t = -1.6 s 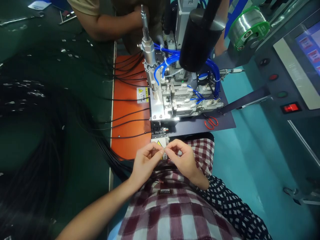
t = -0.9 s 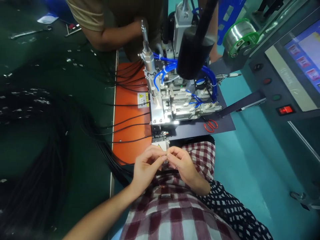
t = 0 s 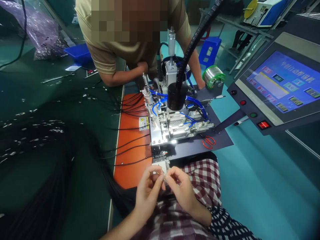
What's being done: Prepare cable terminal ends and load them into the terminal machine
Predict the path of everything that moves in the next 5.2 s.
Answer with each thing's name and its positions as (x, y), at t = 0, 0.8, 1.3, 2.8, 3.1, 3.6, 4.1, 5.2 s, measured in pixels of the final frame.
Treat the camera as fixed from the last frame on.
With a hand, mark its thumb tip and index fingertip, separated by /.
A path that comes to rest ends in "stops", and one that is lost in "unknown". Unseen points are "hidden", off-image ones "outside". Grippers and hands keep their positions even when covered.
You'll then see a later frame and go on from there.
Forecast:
black cable with metal terminal end: (164, 177) (165, 174) (164, 177) (164, 187) (164, 186) (166, 183) (165, 182) (163, 167)
left hand: (163, 175)/(161, 170) (163, 177)/(168, 174) (166, 176)/(163, 176) (159, 191)/(165, 189) (158, 190)/(164, 188) (142, 166)/(140, 151) (140, 160)/(139, 147) (162, 168)/(161, 171)
right hand: (165, 175)/(167, 183) (165, 175)/(168, 182) (166, 177)/(168, 185) (171, 181)/(172, 187) (170, 179)/(172, 184) (170, 177)/(172, 183) (167, 175)/(169, 181) (166, 165)/(166, 170)

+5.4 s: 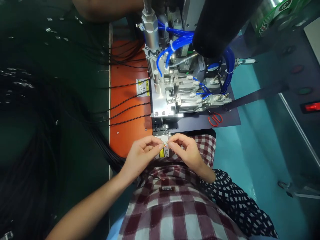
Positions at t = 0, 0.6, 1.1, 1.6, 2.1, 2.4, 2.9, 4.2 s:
black cable with metal terminal end: (166, 143) (164, 147) (164, 147) (164, 148) (164, 148) (164, 148) (164, 146) (165, 126)
left hand: (165, 145)/(163, 147) (164, 147)/(162, 149) (164, 148)/(162, 150) (165, 149)/(163, 150) (166, 148)/(163, 150) (166, 148)/(163, 150) (166, 148)/(164, 149) (154, 131)/(163, 127)
right hand: (168, 143)/(169, 146) (165, 146)/(167, 149) (165, 147)/(167, 149) (166, 147)/(167, 149) (166, 148)/(167, 149) (166, 147)/(167, 150) (166, 147)/(166, 147) (169, 124)/(171, 129)

